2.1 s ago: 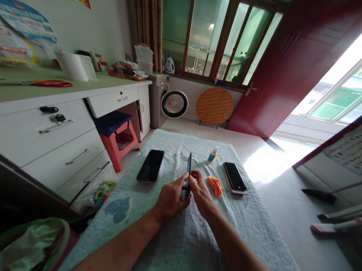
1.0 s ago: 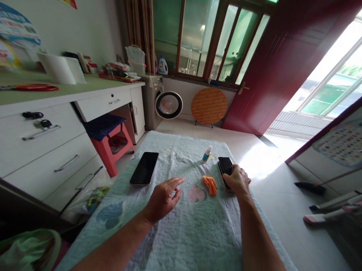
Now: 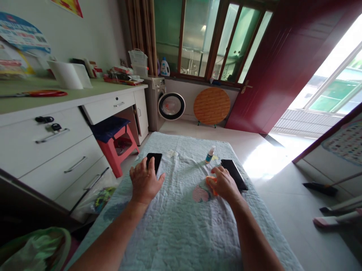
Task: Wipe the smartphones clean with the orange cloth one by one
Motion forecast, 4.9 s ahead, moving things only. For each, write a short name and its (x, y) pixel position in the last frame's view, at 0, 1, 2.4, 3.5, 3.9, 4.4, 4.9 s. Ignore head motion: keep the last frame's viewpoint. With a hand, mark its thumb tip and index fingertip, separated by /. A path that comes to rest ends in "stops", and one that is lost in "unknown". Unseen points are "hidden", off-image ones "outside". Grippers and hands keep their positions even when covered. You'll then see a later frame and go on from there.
black smartphone: (151, 165) (150, 166) (184, 183) (190, 186) stops
orange cloth: (213, 184) (203, 183) (203, 181) (198, 177) (196, 180) (195, 178) (194, 181)
left hand: (161, 171)/(153, 158) (155, 172)/(145, 159) (186, 202)/(180, 176) (191, 205)/(188, 189) stops
right hand: (211, 177)/(211, 175) (205, 183)/(203, 185) (204, 182)/(203, 183) (200, 176)/(199, 175) (201, 178)/(198, 177) (198, 180)/(194, 178) (193, 185)/(191, 181)

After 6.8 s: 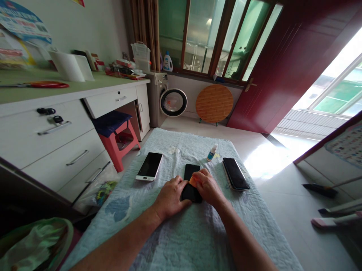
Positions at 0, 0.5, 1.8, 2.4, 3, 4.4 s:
orange cloth: (195, 181) (198, 176) (195, 177) (204, 176) (196, 180) (203, 174)
right hand: (199, 182)/(192, 176) (200, 178)/(200, 177) (200, 183)/(193, 180) (204, 170)/(202, 170) (198, 183)/(191, 185) (201, 175)/(200, 176)

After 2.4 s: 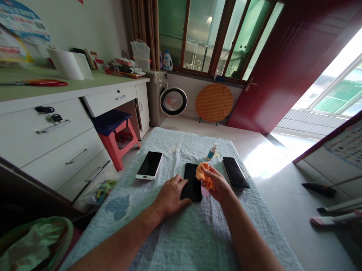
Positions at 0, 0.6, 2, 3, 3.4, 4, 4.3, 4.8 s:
orange cloth: (204, 175) (196, 179) (203, 173) (192, 185) (193, 186) (188, 188) (187, 187) (188, 183)
left hand: (191, 201)/(189, 181) (191, 201)/(189, 183) (192, 201)/(189, 181) (192, 190)/(186, 169) (191, 188)/(191, 171) (185, 182)/(189, 179) (186, 180)/(185, 183) (184, 176)/(183, 178)
right hand: (204, 169)/(202, 169) (198, 183)/(191, 184) (201, 174)/(199, 175) (195, 173)/(194, 180) (197, 171)/(195, 173) (193, 182)/(189, 179) (191, 180)/(187, 172) (192, 179)/(194, 179)

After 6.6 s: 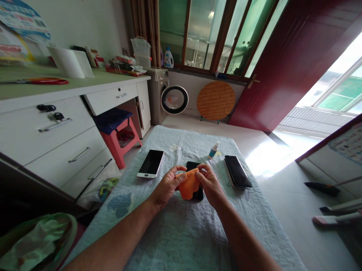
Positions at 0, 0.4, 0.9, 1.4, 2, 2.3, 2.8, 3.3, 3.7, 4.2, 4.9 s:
orange cloth: (189, 184) (189, 186) (189, 183) (202, 174) (196, 173) (194, 173) (191, 179) (195, 169) (188, 174) (189, 175) (194, 170)
left hand: (187, 175)/(186, 171) (188, 177)/(185, 169) (186, 174)/(184, 168) (185, 176)/(183, 169) (184, 179)/(186, 176) (185, 180)/(186, 178) (187, 185)/(186, 185) (190, 200)/(190, 183) stops

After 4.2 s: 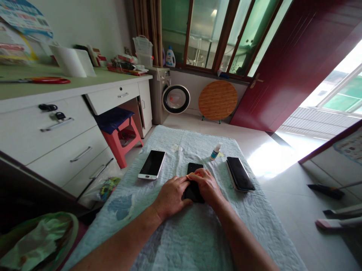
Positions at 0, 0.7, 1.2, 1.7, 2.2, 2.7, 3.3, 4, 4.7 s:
orange cloth: (191, 176) (196, 171) (191, 178) (196, 172) (192, 163) (188, 164) (187, 164) (198, 167) (198, 193)
right hand: (193, 181)/(186, 178) (200, 173)/(193, 172) (195, 180)/(188, 181) (198, 173)/(194, 175) (194, 162)/(193, 167) (191, 166)/(188, 168) (189, 166)/(186, 167) (200, 168)/(197, 170) (199, 193)/(194, 197)

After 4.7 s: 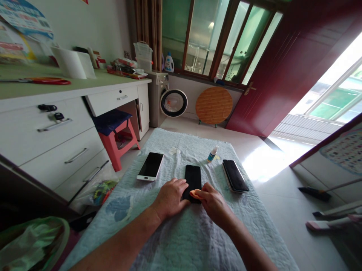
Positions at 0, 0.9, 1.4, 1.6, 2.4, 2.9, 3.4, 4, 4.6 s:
orange cloth: (196, 194) (193, 164) (186, 165) (195, 164) (184, 166) (183, 168) (189, 163) (194, 164) (189, 177)
left hand: (188, 202)/(189, 188) (190, 200)/(189, 184) (190, 200)/(189, 184) (190, 200)/(189, 184) (190, 200)/(189, 184) (190, 199)/(189, 185) (191, 200)/(190, 185) (192, 199)/(190, 185) (190, 198)/(186, 170)
right hand: (197, 194)/(192, 198) (193, 163)/(193, 168) (188, 165)/(186, 166) (196, 164)/(195, 168) (184, 167)/(181, 169) (185, 168)/(182, 170) (192, 163)/(190, 166) (196, 164)/(194, 167) (186, 178)/(184, 182)

